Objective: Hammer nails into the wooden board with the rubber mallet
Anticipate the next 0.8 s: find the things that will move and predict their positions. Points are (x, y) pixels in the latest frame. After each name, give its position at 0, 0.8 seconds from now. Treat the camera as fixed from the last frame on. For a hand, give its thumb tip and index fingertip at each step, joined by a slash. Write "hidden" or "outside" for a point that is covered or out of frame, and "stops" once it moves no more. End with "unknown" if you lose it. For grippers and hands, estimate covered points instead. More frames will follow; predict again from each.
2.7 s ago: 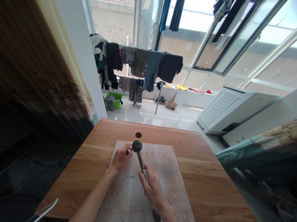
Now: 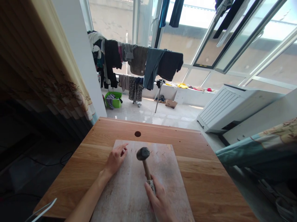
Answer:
rubber mallet with wooden handle: (147, 171) (134, 164)
right hand: (146, 183)/(147, 175) (132, 171)/(131, 169)

